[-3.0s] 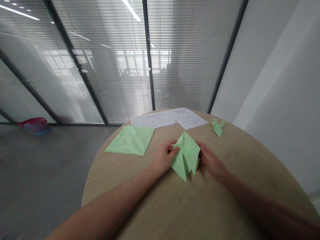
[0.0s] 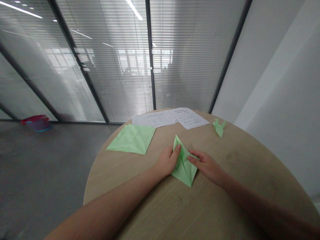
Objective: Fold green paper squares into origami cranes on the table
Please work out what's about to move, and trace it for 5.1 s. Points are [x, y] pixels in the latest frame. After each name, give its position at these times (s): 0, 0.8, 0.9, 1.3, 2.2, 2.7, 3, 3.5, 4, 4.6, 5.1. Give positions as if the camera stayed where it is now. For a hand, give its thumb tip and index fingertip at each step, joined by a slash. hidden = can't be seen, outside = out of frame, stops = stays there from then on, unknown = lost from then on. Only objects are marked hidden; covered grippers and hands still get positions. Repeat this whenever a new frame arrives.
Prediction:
partly folded green origami paper: [184, 163] [186, 171] [186, 172] [187, 170] [186, 176] [188, 180] [188, 181] [188, 178] [188, 178] [187, 179] [188, 167]
left hand: [180, 145]/[180, 157] [177, 143]/[179, 142] [178, 143]/[178, 142] [178, 140]/[178, 140] [182, 143]/[178, 151] [183, 145]/[184, 146] [184, 146]/[184, 148] [184, 149]/[183, 152] [183, 146]/[181, 153] [180, 143]/[178, 149] [189, 161]/[188, 164]
right hand: [186, 157]/[182, 158] [188, 162]/[191, 166] [188, 162]/[190, 167] [187, 161]/[190, 166] [185, 164]/[190, 169] [186, 163]/[193, 170] [186, 164]/[194, 171] [186, 161]/[194, 169] [186, 162]/[193, 168] [186, 163]/[193, 169] [190, 155]/[194, 161]

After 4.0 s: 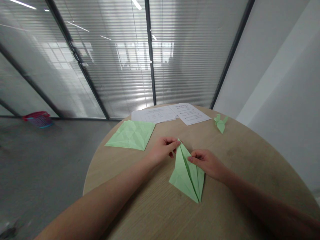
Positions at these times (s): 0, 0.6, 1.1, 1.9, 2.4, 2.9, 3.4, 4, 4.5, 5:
partly folded green origami paper: [187, 173] [186, 175] [188, 162] [187, 161] [190, 152] [192, 163] [187, 149] [186, 149] [184, 149] [184, 151]
left hand: [183, 142]/[180, 149] [180, 139]/[178, 145] [189, 157]/[188, 159] [188, 154]/[187, 157] [187, 144]/[187, 145] [192, 155]/[192, 150] [187, 148]/[186, 139] [186, 144]/[187, 145] [186, 145]/[185, 145] [185, 146]/[186, 147]
right hand: [186, 158]/[193, 164] [185, 159]/[193, 164] [189, 151]/[194, 156] [187, 157]/[187, 157] [191, 149]/[183, 149] unknown

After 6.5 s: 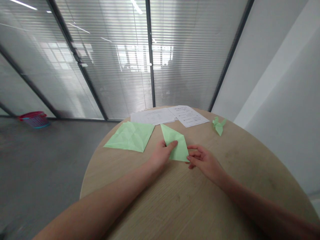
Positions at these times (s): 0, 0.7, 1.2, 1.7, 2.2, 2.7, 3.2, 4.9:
partly folded green origami paper: [176, 145] [175, 143] [176, 144] [176, 143] [177, 143] [183, 152] [184, 154] [189, 154]
left hand: [178, 141]/[179, 143] [173, 137]/[176, 138] [174, 137]/[177, 138] [173, 136]/[177, 138] [174, 137]/[178, 139] [186, 147]/[186, 151] [187, 152]/[186, 154] [180, 156]/[188, 152]
right hand: [186, 158]/[186, 149] [186, 157]/[190, 155] [189, 154]/[192, 153] [188, 154]/[192, 156] [189, 152]/[194, 158] [191, 150]/[189, 147] [189, 152]/[193, 158] [190, 151]/[190, 152]

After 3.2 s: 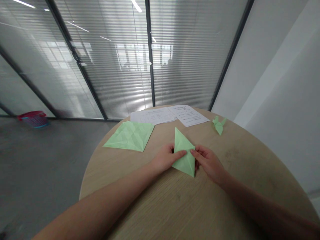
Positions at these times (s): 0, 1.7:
left hand: [187, 151]/[186, 153] [180, 156]/[188, 151]
right hand: [189, 151]/[193, 158] [190, 150]/[190, 151]

